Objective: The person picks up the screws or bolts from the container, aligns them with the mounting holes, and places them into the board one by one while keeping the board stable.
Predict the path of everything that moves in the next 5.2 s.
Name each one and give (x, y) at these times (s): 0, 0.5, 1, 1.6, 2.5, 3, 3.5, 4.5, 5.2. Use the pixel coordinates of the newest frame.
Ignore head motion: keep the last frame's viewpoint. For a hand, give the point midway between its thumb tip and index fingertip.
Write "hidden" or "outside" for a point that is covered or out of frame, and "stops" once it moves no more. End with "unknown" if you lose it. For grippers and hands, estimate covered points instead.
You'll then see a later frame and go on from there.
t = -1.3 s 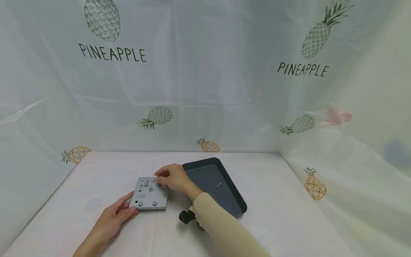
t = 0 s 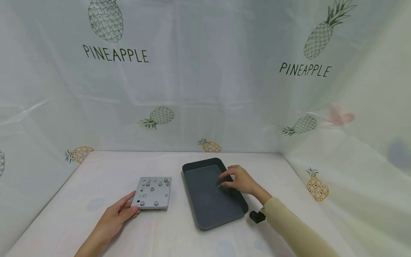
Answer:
small silver screw: (220, 186) (220, 186) (220, 186) (219, 187) (213, 178) (195, 174) (172, 174) (145, 177) (143, 181)
right hand: (222, 184) (222, 185) (222, 187) (222, 189) (214, 180) (195, 175) (170, 173) (142, 178) (139, 181)

